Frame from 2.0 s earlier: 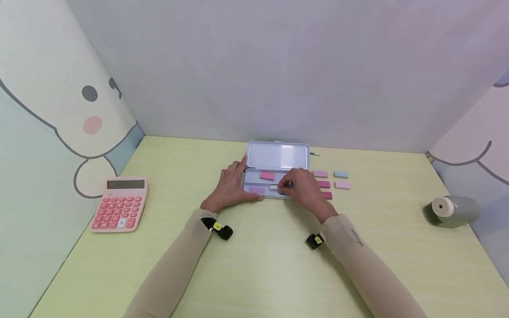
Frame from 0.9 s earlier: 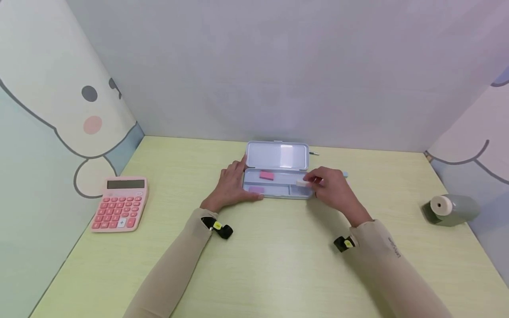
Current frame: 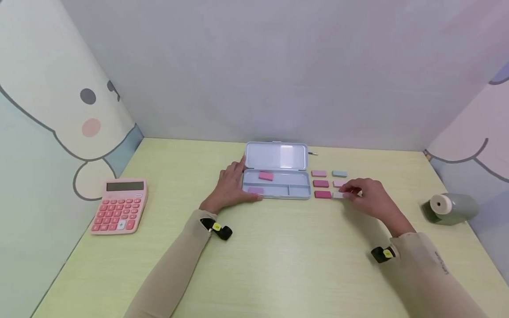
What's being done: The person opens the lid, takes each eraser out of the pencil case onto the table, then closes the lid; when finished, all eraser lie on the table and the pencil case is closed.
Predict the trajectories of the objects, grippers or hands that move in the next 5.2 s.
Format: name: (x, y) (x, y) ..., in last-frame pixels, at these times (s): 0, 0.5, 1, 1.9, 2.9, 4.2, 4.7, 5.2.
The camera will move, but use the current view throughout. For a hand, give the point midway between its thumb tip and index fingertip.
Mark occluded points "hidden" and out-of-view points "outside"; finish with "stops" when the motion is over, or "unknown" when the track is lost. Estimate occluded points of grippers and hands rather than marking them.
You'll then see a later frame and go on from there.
pink eraser: (266, 176) (266, 176) (266, 176) (266, 176) (266, 176) (265, 176) (270, 175) (282, 183)
right hand: (346, 195) (348, 194) (349, 195) (331, 185) (282, 178) (270, 179) (275, 179) (290, 188)

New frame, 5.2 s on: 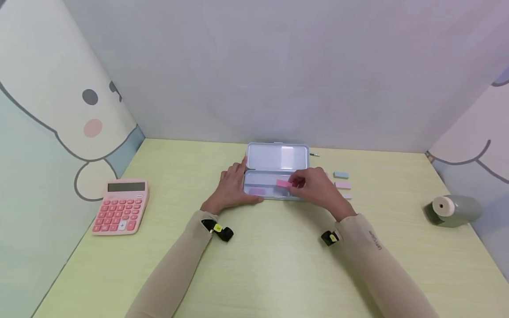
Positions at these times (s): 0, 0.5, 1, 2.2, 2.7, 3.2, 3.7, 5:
pink eraser: (284, 184) (300, 196) (315, 205) (325, 208) stops
right hand: (291, 189) (307, 201) (322, 209) (330, 206) (297, 192) (269, 189) (256, 193) (265, 188)

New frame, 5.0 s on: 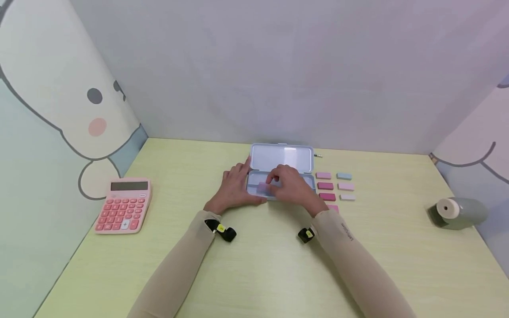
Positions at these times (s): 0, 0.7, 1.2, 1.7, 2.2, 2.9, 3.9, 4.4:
purple eraser: (264, 188) (302, 192) (328, 204) (348, 209) stops
right hand: (268, 188) (306, 194) (332, 206) (354, 210) (355, 210) (336, 179) (318, 160) (313, 158)

